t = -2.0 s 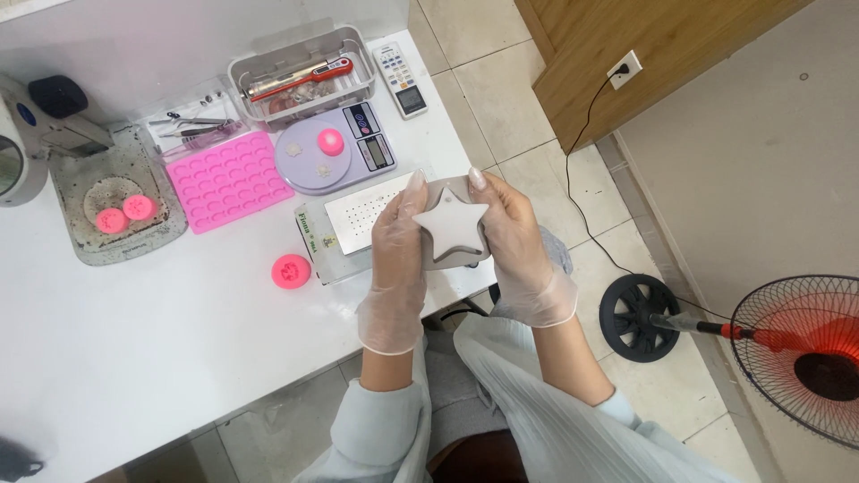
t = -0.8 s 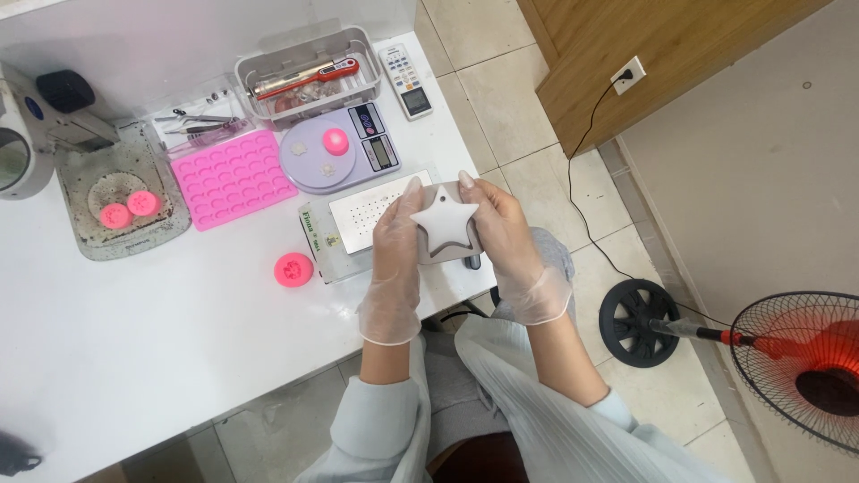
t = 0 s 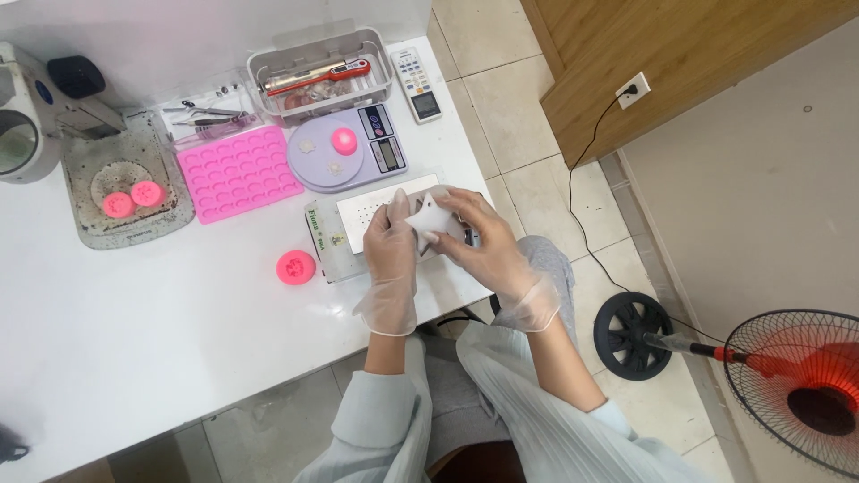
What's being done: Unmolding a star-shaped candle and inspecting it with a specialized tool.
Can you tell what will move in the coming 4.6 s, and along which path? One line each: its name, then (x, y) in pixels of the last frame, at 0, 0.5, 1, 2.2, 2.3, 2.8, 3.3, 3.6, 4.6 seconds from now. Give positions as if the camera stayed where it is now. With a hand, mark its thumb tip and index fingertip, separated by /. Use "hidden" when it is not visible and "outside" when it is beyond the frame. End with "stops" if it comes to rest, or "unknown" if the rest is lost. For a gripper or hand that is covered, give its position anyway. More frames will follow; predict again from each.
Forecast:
white star-shaped candle: (434, 221) (443, 213) (501, 206) (449, 229) (443, 229) (469, 219) (483, 216) (514, 200) (544, 192)
grey silicone star mold: (424, 231) (405, 235) (369, 259) (377, 258) (378, 259) (336, 246) (210, 258) (240, 268) (268, 247)
left hand: (397, 194)/(415, 206) (374, 212)/(383, 233) (334, 239)/(350, 253) (342, 238)/(360, 253) (342, 238)/(360, 253) (338, 239)/(358, 242) (177, 261)/(201, 251) (207, 274)/(229, 267) (234, 250)/(254, 245)
right hand: (432, 238)/(434, 202) (456, 204)/(445, 202) (485, 184)/(493, 195) (449, 205)/(438, 215) (448, 208)/(437, 210) (484, 194)/(458, 207) (513, 195)/(481, 197) (554, 184)/(508, 168) (544, 206)/(543, 149)

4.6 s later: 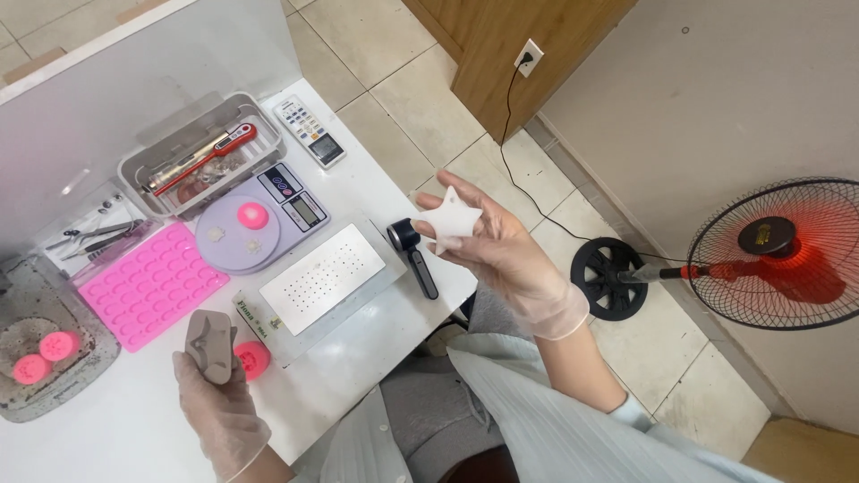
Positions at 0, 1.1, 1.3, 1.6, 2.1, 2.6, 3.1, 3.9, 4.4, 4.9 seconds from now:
white star-shaped candle: (451, 220) (403, 257) (363, 258) (320, 284) (312, 291) (289, 274) (266, 246) (207, 257) (231, 255) (233, 243)
grey silicone star mold: (211, 345) (217, 436) (219, 450) (214, 455) (231, 416) (217, 370) (203, 355) (131, 383) stops
left hand: (173, 363)/(196, 347) (180, 462)/(201, 443) (182, 479)/(202, 457) outside/(199, 464) (196, 441)/(215, 424) (182, 388)/(206, 377) (180, 367)/(199, 369) (219, 298)/(222, 287) (240, 257)/(248, 260) (251, 254)/(238, 252)
right hand: (453, 237)/(438, 176) (410, 240)/(396, 232) (365, 258)/(354, 232) (332, 309)/(302, 259) (333, 314)/(290, 266) (310, 300)/(278, 240) (286, 268)/(259, 211) (237, 267)/(201, 234) (237, 234)/(223, 208) (243, 220)/(228, 203)

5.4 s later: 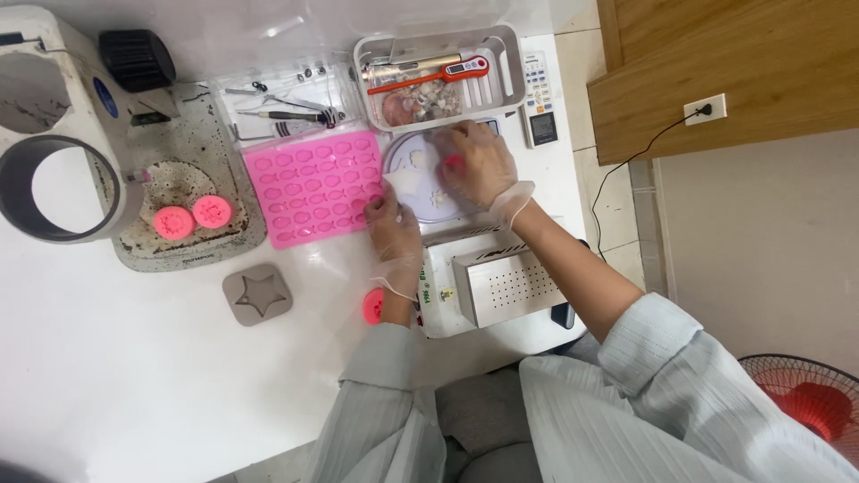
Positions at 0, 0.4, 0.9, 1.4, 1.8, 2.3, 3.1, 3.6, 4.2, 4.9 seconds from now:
round pink mold with white filling: (454, 164) (459, 167) (466, 168) (535, 221) (524, 273) (517, 276) (507, 269) (511, 270) (514, 267) (507, 261)
black handheld magnifier tool: (565, 302) (565, 302) (565, 302) (565, 302) (565, 302) (565, 302) (576, 293) (652, 342) (590, 308) (591, 325)
left hand: (405, 209)/(388, 181) (408, 212)/(389, 182) (404, 242)/(391, 219) (454, 249)/(445, 222) (513, 288)/(509, 263) (537, 284)/(523, 257) (524, 276)/(519, 260) (528, 276)/(524, 260) (531, 276)/(527, 260) (532, 286)/(521, 253)
right hand: (445, 170)/(434, 139) (467, 193)/(468, 143) (468, 186)/(466, 150) (533, 243)/(542, 200) (525, 300)/(532, 256) (578, 282)/(587, 259) (560, 282)/(556, 275) (619, 326)/(607, 299) (545, 290)/(551, 264) (567, 271)/(548, 268)

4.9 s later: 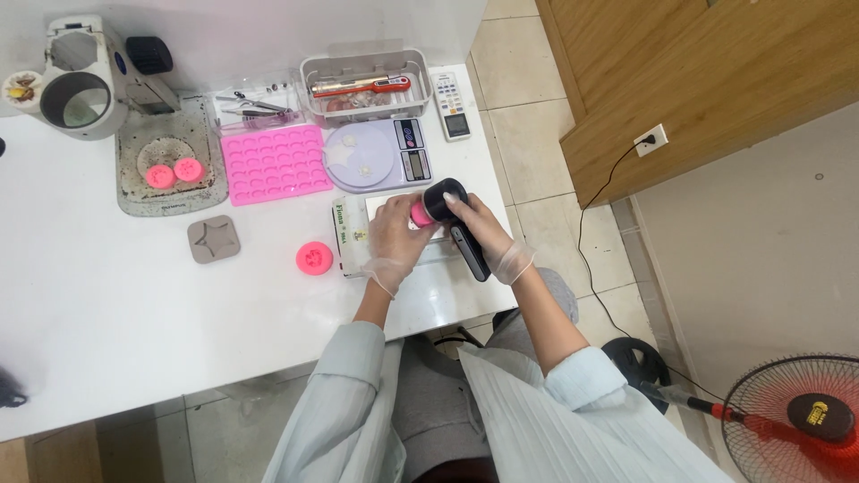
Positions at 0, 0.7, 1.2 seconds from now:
right hand: (449, 197)/(446, 207) (446, 189)/(433, 211) (434, 187)/(425, 201)

